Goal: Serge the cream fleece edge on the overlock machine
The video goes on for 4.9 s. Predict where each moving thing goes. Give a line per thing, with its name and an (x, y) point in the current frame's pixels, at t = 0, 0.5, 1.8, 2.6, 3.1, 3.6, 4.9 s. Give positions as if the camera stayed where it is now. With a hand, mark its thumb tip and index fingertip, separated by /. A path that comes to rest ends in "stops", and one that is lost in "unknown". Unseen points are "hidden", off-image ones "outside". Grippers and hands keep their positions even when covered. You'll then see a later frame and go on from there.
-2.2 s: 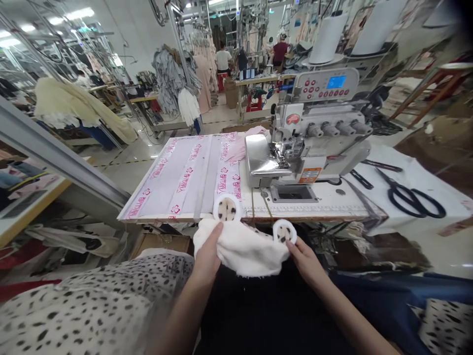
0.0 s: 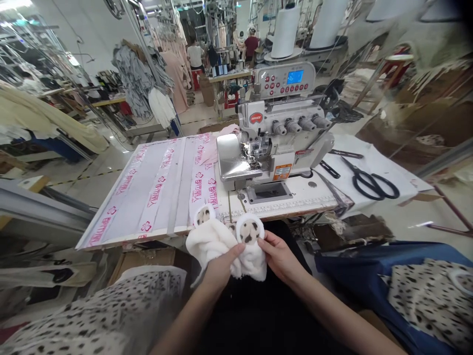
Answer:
cream and spotted fleece hood with ears: (224, 247) (222, 249) (232, 254) (231, 259) (230, 261) (231, 260) (248, 266)
left hand: (241, 243)/(235, 231) (237, 242)/(232, 235) (201, 241)/(202, 237) unknown
right hand: (258, 240)/(255, 241) (250, 248)/(246, 241) (277, 239)/(271, 233) (278, 241)/(273, 242) (283, 241)/(277, 244) (284, 240)/(279, 242) (301, 240)/(294, 235)

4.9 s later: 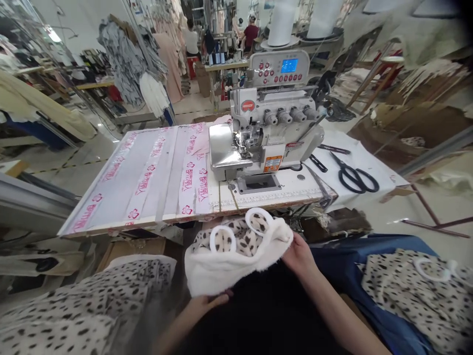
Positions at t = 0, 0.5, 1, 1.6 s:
cream and spotted fleece hood with ears: (235, 252) (225, 258) (228, 208) (204, 239)
left hand: (229, 299)/(228, 290) (235, 224)/(245, 193) (183, 172)/(181, 173) (207, 152)/(211, 153)
right hand: (287, 229)/(281, 224) (258, 227)/(247, 211) (263, 147)/(259, 154) (234, 256)/(228, 257)

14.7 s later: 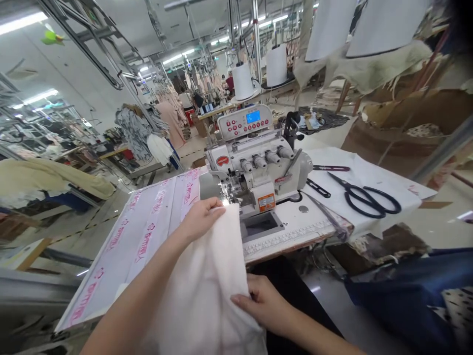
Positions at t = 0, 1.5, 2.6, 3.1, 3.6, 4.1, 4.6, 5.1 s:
cream and spotted fleece hood with ears: (207, 291) (213, 283) (209, 279) (213, 276) (214, 273) (213, 269) (211, 262) (211, 268)
left hand: (223, 210)/(221, 214) (222, 204)/(224, 205) (219, 203)/(218, 204) (216, 204)/(214, 208) (213, 194)/(212, 198) (209, 180)/(211, 179) (205, 169)/(206, 164) (181, 259)/(188, 247)
right hand: (233, 298)/(243, 311) (240, 200)/(240, 203) (241, 247)/(241, 249) (253, 281)/(260, 298) (249, 267)/(272, 277) (242, 243)/(259, 254) (234, 227)/(238, 235) (242, 292)/(237, 289)

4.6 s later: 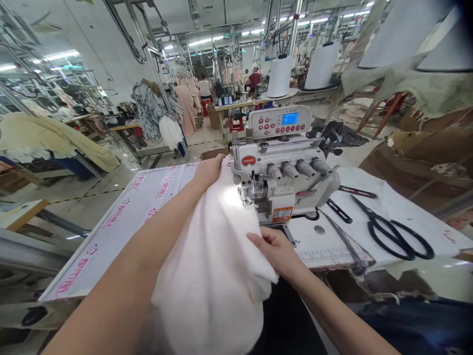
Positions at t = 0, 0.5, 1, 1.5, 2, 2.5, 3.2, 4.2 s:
cream and spotted fleece hood with ears: (214, 266) (216, 275) (201, 264) (205, 269) (203, 280) (206, 287) (209, 294) (212, 293)
left hand: (221, 163)/(223, 158) (183, 257)/(191, 244) outside (210, 227)/(187, 206) (141, 213)/(149, 213) outside/(221, 349) outside outside
right hand: (249, 235)/(249, 244) (254, 315)/(245, 307) (236, 325)/(226, 308) (249, 307)/(258, 265) outside outside outside outside

